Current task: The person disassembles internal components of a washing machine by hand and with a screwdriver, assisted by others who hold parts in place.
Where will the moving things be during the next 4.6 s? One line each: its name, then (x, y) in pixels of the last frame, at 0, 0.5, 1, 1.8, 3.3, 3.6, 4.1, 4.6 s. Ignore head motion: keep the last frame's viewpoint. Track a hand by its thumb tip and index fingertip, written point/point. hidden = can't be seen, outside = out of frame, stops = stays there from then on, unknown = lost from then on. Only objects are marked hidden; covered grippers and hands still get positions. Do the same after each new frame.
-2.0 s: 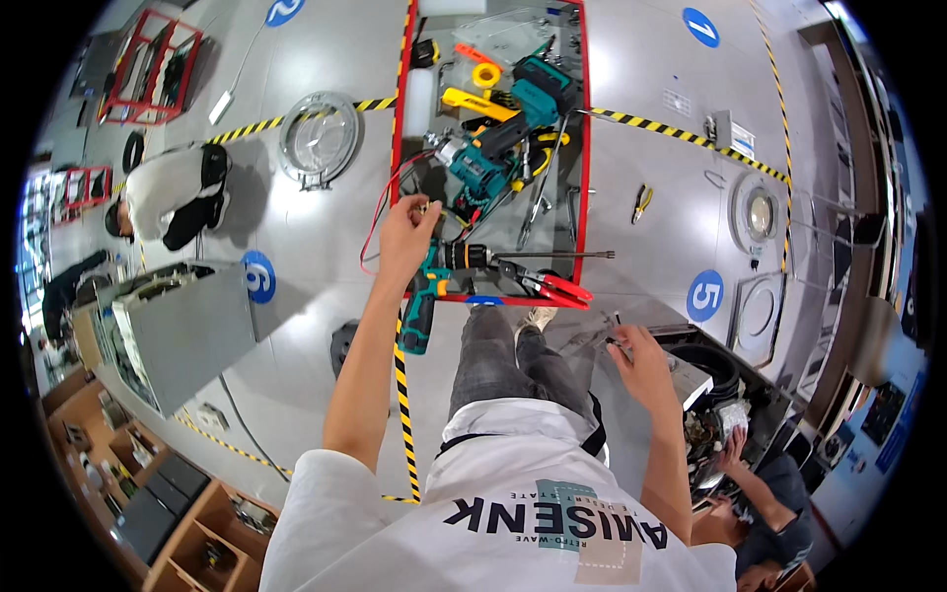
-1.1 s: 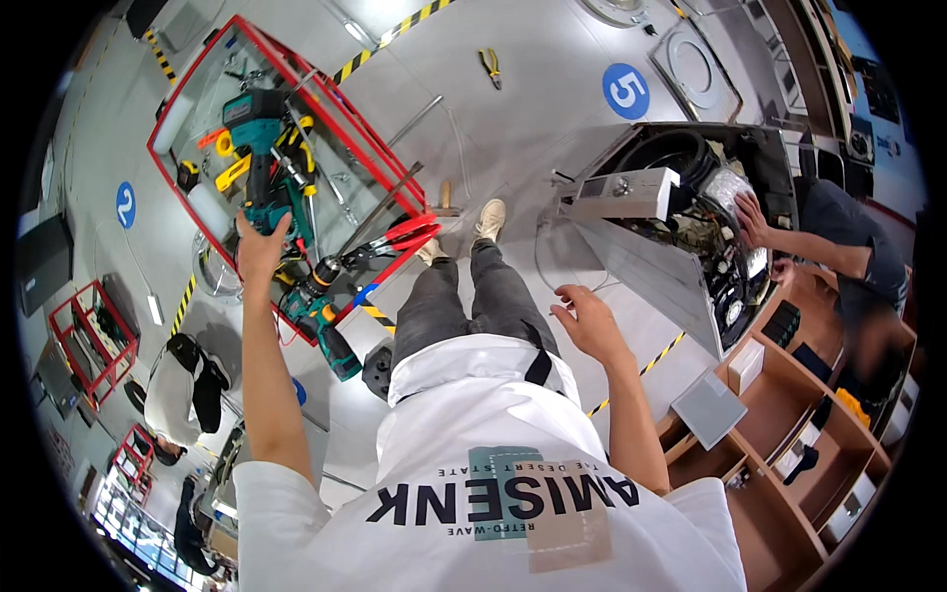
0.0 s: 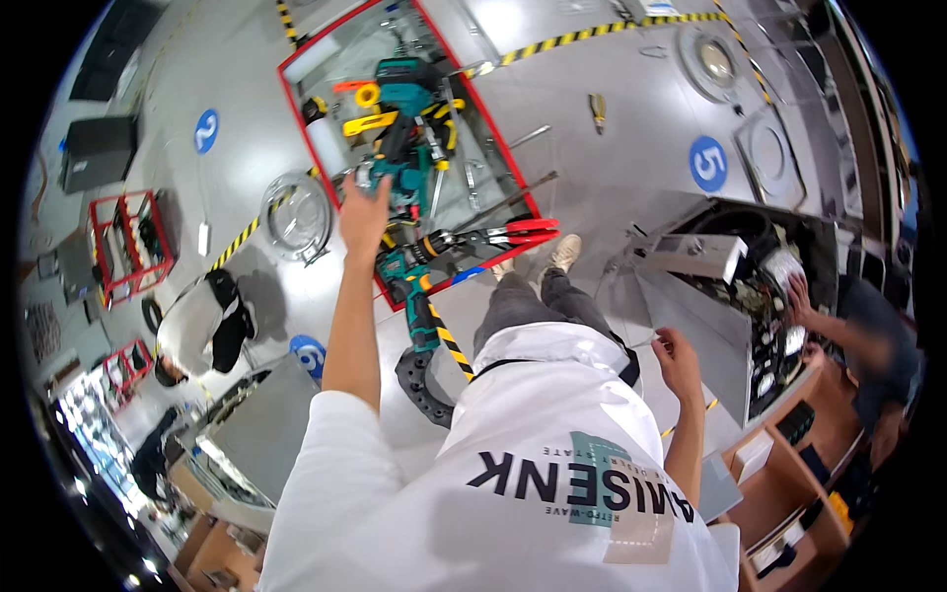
left hand: (393, 182)/(357, 173) (480, 238)/(472, 218) (496, 221)/(484, 213) (569, 285)/(555, 286) (508, 334)/(499, 331) (497, 350)/(486, 349) (440, 336)/(435, 334) (416, 307)/(434, 312)
right hand: (656, 344)/(661, 334) (635, 383)/(635, 383) (600, 383)/(596, 383) (596, 399)/(591, 398) (624, 403)/(618, 403) (640, 395)/(635, 394) (653, 377)/(649, 374) (674, 379)/(672, 378)

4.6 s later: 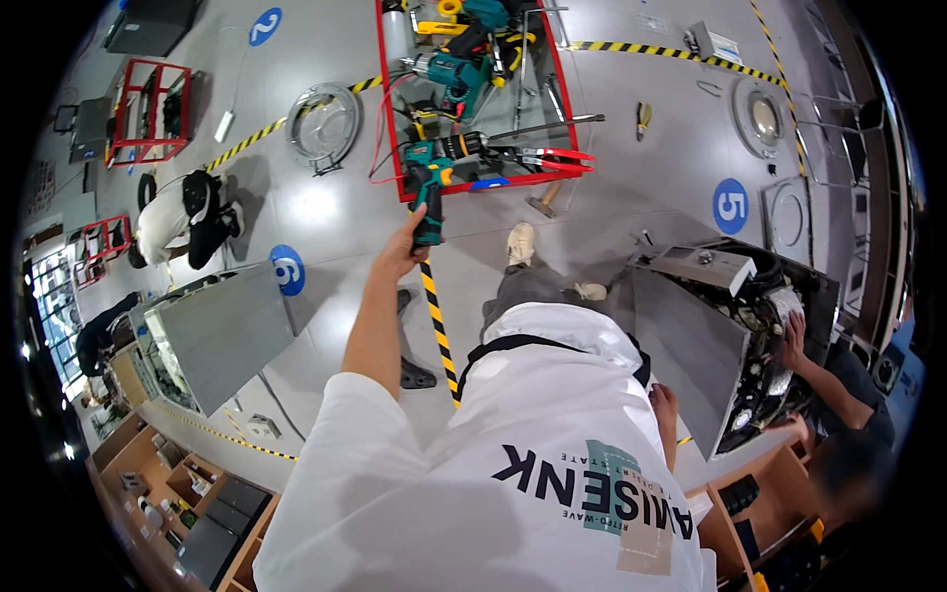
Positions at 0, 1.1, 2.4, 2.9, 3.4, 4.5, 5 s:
teal cordless drill with long bit: (428, 166) (468, 193) (430, 166) (428, 173) (452, 153) stops
left hand: (422, 206)/(438, 222) (401, 244)/(433, 246) (410, 208)/(423, 223) (418, 224)/(423, 236) (449, 69)/(424, 69) (459, 48)/(448, 30) (461, 45)/(439, 35)
right hand: (655, 384)/(652, 383) (722, 214)/(704, 197) (669, 343)/(667, 341) (697, 322)/(691, 322) (727, 279)/(722, 279) (682, 317)/(679, 319) (652, 326)/(650, 328)

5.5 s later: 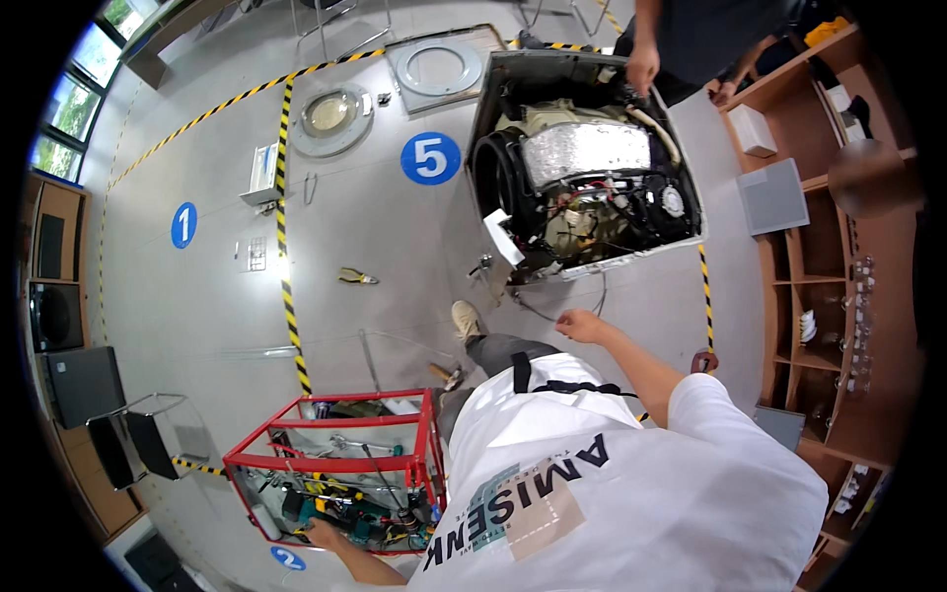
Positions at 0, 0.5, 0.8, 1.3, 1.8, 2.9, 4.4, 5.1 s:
small metal screw: hidden hidden hidden hidden (346, 33) hidden (201, 316) hidden
left hand: (308, 515)/(312, 525) (264, 396)/(265, 412) (263, 350)/(259, 369) (234, 172)/(236, 184) (355, 7)/(344, 20) (258, 224)/(251, 243) (209, 323)/(202, 314) (331, 464)/(318, 456)
right hand: (556, 331)/(559, 328) (558, 356)/(556, 359) (504, 379)/(504, 380) (432, 336)/(435, 336) (346, 41)/(351, 44) (223, 255)/(226, 259) (177, 319)/(181, 321) (320, 478)/(319, 477)

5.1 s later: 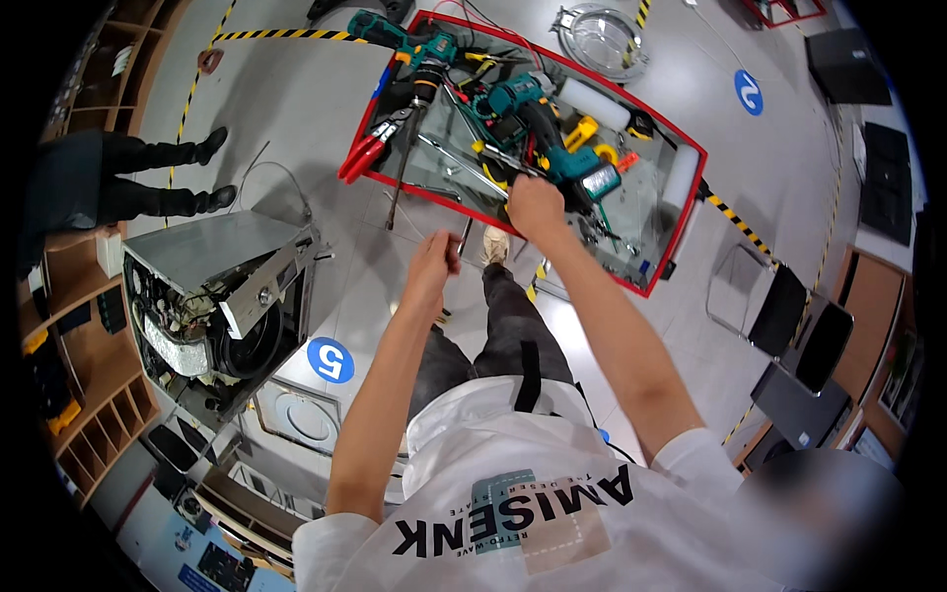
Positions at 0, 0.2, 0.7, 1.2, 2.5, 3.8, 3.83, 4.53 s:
yellow and black screwdriver: (481, 148) (481, 148) (474, 147) (466, 190) (118, 216) (121, 245) (123, 245) (125, 235)
left hand: (444, 227)/(457, 244) (458, 156)/(454, 168) (462, 141)/(450, 150) (458, 160)/(469, 168) (139, 277)/(144, 268) (141, 315)/(143, 323) (139, 312)/(143, 323) (146, 316)/(146, 328)
right hand: (517, 194)/(522, 194) (514, 196)/(523, 195) (508, 195)/(526, 188) (485, 229)/(491, 202) (123, 186)/(128, 180) (103, 254)/(112, 252) stops

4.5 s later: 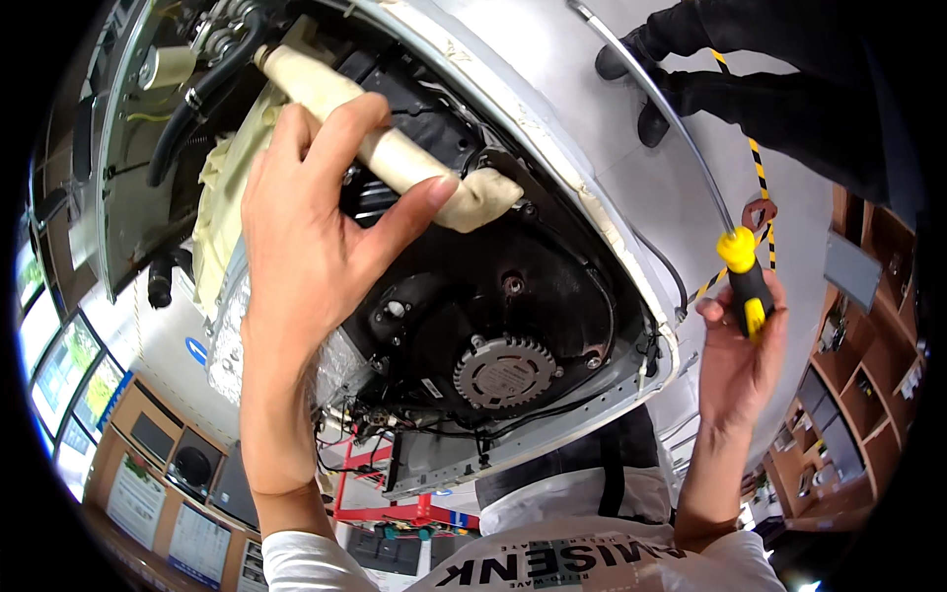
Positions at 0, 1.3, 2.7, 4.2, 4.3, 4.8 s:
yellow and black screwdriver: (737, 249) (691, 418) (569, 353) (516, 426) stops
cream-colored hose: (385, 145) (547, 148) (374, 162) (544, 193) (541, 205) (567, 209)
left hand: (421, 186)/(371, 118) (468, 176)/(390, 76) (485, 240)/(515, 185) (445, 239)/(506, 188) (443, 237)/(508, 188) (438, 238)/(487, 189)
right hand: (792, 319)/(759, 269) (682, 522)/(742, 499) (568, 368)/(579, 306) (514, 435)/(540, 353) (513, 433)/(540, 351) (513, 440)/(535, 361)

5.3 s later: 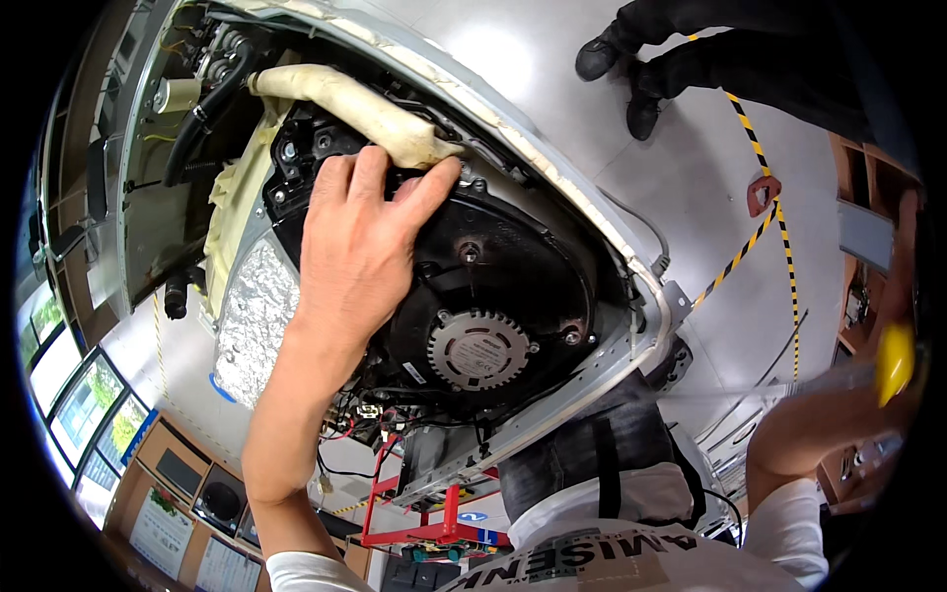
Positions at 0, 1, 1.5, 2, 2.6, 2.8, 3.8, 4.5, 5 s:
yellow and black screwdriver: (523, 356) (609, 124) (586, 128) (576, 130) (568, 173) (529, 323) (521, 108) (486, 102) (503, 117)
cream-colored hose: (358, 108) (353, 112) (349, 106) (349, 104) (346, 104) (341, 101) (337, 84) (343, 93) (338, 96)

